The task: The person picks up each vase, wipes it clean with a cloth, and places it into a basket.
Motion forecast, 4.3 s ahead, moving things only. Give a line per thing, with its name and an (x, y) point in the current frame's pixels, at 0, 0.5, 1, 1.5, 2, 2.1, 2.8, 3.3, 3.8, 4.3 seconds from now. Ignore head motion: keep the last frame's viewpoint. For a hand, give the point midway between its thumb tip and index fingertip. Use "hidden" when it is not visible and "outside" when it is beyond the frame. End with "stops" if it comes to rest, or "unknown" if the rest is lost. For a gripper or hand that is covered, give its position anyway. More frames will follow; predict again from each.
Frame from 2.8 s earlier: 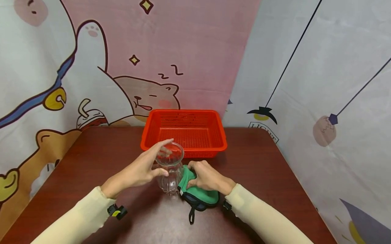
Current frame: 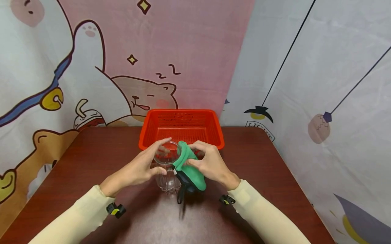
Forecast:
green and black cloth: (189, 170) (188, 170) (187, 170) (187, 170) (187, 171) (187, 173) (192, 181) (195, 184) stops
right hand: (186, 157) (187, 157) (187, 157) (186, 158) (185, 160) (184, 161) (186, 172) (188, 176) stops

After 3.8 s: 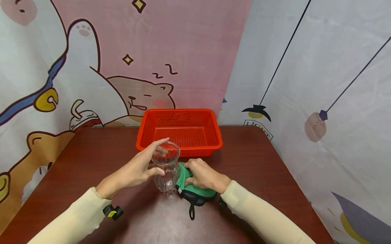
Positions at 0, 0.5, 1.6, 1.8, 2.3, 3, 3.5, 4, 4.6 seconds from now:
green and black cloth: (195, 186) (195, 186) (190, 181) (189, 180) (185, 170) (182, 167) (184, 170) (188, 174) (194, 181)
right hand: (188, 181) (187, 179) (183, 170) (182, 168) (183, 158) (181, 156) (181, 158) (181, 164) (184, 173)

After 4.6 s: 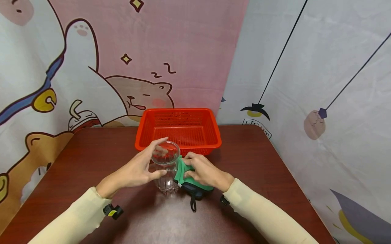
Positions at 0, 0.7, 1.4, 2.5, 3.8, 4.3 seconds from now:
green and black cloth: (193, 180) (196, 183) (196, 183) (188, 172) (196, 165) (197, 165)
right hand: (183, 172) (187, 179) (186, 174) (182, 160) (192, 154) (193, 154)

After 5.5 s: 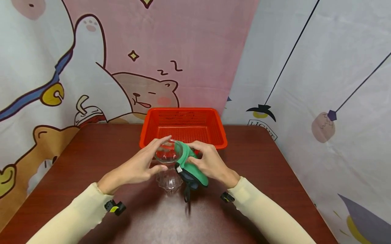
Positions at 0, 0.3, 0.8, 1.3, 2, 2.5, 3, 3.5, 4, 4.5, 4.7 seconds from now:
green and black cloth: (191, 168) (191, 170) (192, 174) (194, 179) (198, 185) (199, 185) (199, 185) (196, 180) (193, 174) (190, 169) (191, 167)
right hand: (187, 155) (185, 158) (186, 162) (187, 169) (189, 176) (189, 176) (189, 175) (187, 169) (185, 163) (187, 155) (187, 154)

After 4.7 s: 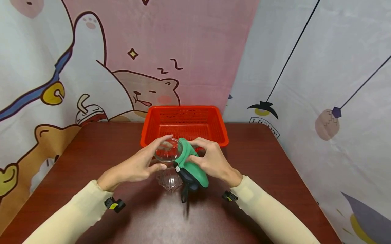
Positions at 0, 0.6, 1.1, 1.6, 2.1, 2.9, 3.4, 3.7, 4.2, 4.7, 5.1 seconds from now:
green and black cloth: (191, 166) (189, 166) (188, 169) (189, 173) (192, 178) (198, 184) (198, 184) (198, 184) (197, 182) (194, 180) (192, 177)
right hand: (187, 152) (188, 154) (187, 156) (186, 161) (187, 168) (190, 174) (190, 176) (189, 176) (188, 174) (187, 169) (185, 166)

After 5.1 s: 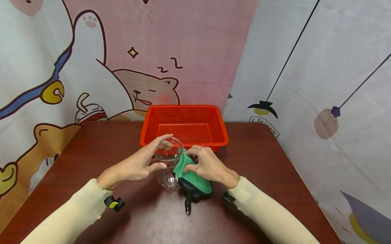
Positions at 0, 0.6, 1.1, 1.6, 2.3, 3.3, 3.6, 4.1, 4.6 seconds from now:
green and black cloth: (192, 176) (188, 171) (188, 163) (186, 165) (188, 171) (196, 181) (197, 183) stops
right hand: (185, 166) (184, 158) (187, 150) (186, 153) (186, 159) (188, 171) (189, 173) stops

